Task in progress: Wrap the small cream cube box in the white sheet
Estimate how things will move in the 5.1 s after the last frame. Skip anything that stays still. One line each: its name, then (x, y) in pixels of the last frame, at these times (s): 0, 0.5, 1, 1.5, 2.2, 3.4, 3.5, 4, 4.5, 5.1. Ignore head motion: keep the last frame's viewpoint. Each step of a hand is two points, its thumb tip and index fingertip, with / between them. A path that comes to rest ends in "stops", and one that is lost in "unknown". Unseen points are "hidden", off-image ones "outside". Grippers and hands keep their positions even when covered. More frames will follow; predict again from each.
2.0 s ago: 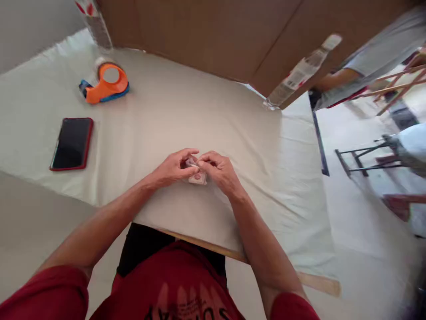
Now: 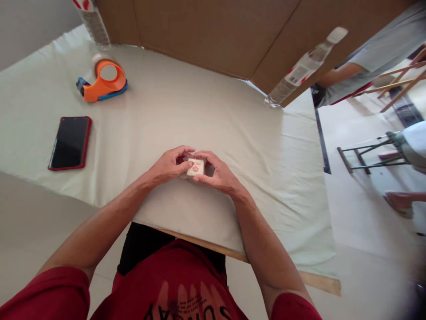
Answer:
left hand: (193, 165)/(195, 153) (192, 163)/(193, 150) (189, 174)/(196, 147) (191, 172)/(193, 141) (188, 168)/(195, 142) (190, 169)/(190, 140) (189, 169)/(191, 141) (188, 166)/(186, 137) (193, 166)/(190, 140) (195, 172)/(195, 143)
right hand: (192, 178)/(192, 158) (194, 181)/(197, 147) (195, 176)/(195, 148) (193, 176)/(197, 145) (194, 170)/(199, 143) (195, 170)/(199, 145) (195, 170)/(198, 145) (199, 170)/(203, 141) (191, 171)/(197, 146) (198, 167)/(197, 154)

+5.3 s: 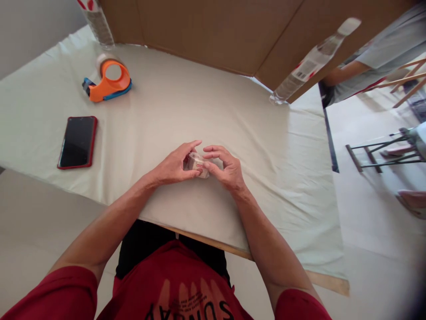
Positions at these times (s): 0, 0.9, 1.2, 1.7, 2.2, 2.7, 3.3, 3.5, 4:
small cream cube box with red logo: (199, 166) (206, 169) (206, 165) (205, 174) (201, 183) (201, 168) (201, 162) stops
translucent white wrapping sheet: (198, 164) (207, 164) (208, 161) (209, 164) (209, 168) (207, 154) (210, 149) (211, 149) (208, 142)
left hand: (199, 171)/(203, 142) (201, 179)/(207, 145) (203, 177)/(206, 144) (206, 163)/(199, 164) (205, 162)/(206, 162) (198, 156)/(200, 146) (202, 161)/(198, 145) (199, 157)/(195, 153) (182, 143)/(177, 146)
right hand: (203, 163)/(203, 160) (227, 146)/(221, 146) (219, 150)/(216, 153) (222, 147)/(221, 151) (230, 145)/(229, 145) (204, 160)/(215, 152) (225, 149)/(223, 155) (225, 149)/(222, 154) (230, 147)/(230, 148)

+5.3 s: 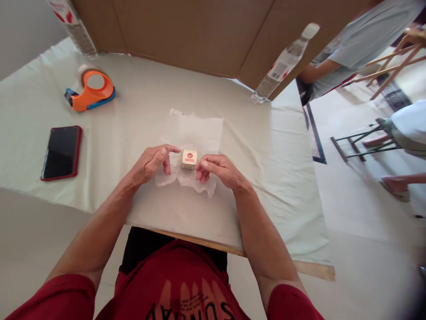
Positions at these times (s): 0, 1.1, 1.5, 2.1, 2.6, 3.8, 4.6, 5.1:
small cream cube box with red logo: (189, 159) (234, 146) stops
translucent white wrapping sheet: (191, 152) (184, 160) (182, 163) (184, 159) (192, 160) (189, 162) (186, 159) (184, 161)
right hand: (199, 162)/(197, 171) (231, 151)/(237, 139) (209, 160)/(204, 148) (193, 151)/(194, 140) (194, 152)/(194, 140) (194, 153)/(197, 139) (201, 151)/(199, 141) (231, 153)/(236, 139)

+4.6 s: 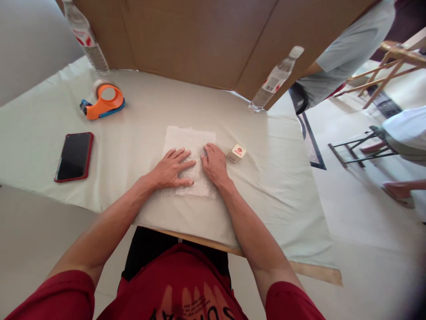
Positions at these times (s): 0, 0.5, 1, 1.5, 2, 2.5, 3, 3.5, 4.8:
small cream cube box with red logo: (237, 154) (237, 151) (194, 161) (191, 161) (192, 162) (191, 162) (191, 162) (191, 160) (189, 165)
translucent white wrapping sheet: (190, 161) (189, 163) (189, 163) (189, 163) (189, 163) (189, 163) (191, 148) (190, 147) (191, 150)
left hand: (192, 184)/(194, 163) (191, 184)/(194, 163) (182, 174)/(186, 148) (181, 175)/(189, 148) (181, 175)/(189, 149) (177, 169)/(186, 148) (181, 163)/(187, 152) (186, 159)/(180, 161) (186, 157)/(180, 161)
right hand: (203, 156)/(201, 147) (231, 158)/(235, 145) (196, 169)/(192, 150) (194, 169)/(188, 152) (195, 171)/(188, 152) (195, 196)/(190, 185) (201, 169)/(198, 170) (196, 158)/(198, 160) (194, 159)/(197, 161)

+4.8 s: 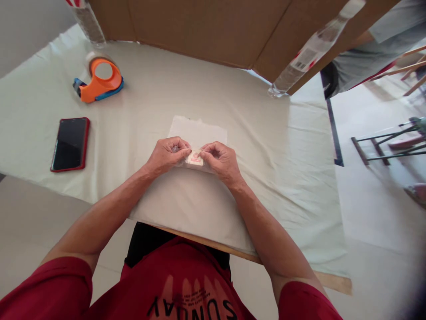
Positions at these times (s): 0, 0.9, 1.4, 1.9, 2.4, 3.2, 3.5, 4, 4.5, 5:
translucent white wrapping sheet: (198, 144) (197, 142) (196, 143) (195, 142) (195, 142) (198, 143) (203, 142) (205, 142) (207, 150) (205, 147)
left hand: (191, 151)/(184, 155) (185, 153)/(184, 147) (171, 145)/(165, 140) (172, 150)/(163, 156) (174, 152)/(170, 153) (182, 146)/(172, 150) (186, 148)/(182, 150) (191, 159)/(194, 159) (192, 160)/(198, 156) (192, 161)/(199, 158)
right hand: (201, 152)/(204, 155) (193, 163)/(188, 161) (191, 163)/(185, 161) (189, 163)/(186, 161) (188, 162)/(187, 160) (187, 165)/(184, 156) (192, 165)/(188, 155) (205, 161)/(195, 163) (230, 171)/(231, 166) (220, 162)/(221, 158)

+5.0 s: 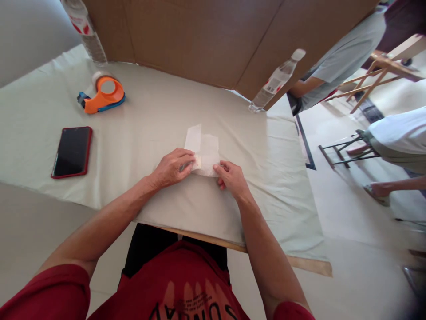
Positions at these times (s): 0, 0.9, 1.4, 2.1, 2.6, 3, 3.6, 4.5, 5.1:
translucent white wrapping sheet: (202, 152) (202, 150) (196, 146) (197, 150) (198, 148) (198, 149) (197, 148) (195, 150) (194, 157)
left hand: (190, 164)/(196, 162) (192, 166)/(197, 162) (192, 167)/(195, 160) (192, 162)/(196, 153) (192, 163)/(201, 150) (192, 164)/(202, 157) (192, 165)/(203, 158) (192, 164)/(201, 158) (190, 163)/(186, 154)
right hand: (214, 165)/(215, 162) (208, 155)/(217, 144) (199, 158)/(202, 145) (212, 153)/(211, 144) (203, 151)/(196, 150) (205, 139)/(206, 140) (199, 137)/(199, 139) (192, 135)/(195, 138) (195, 138)/(192, 142)

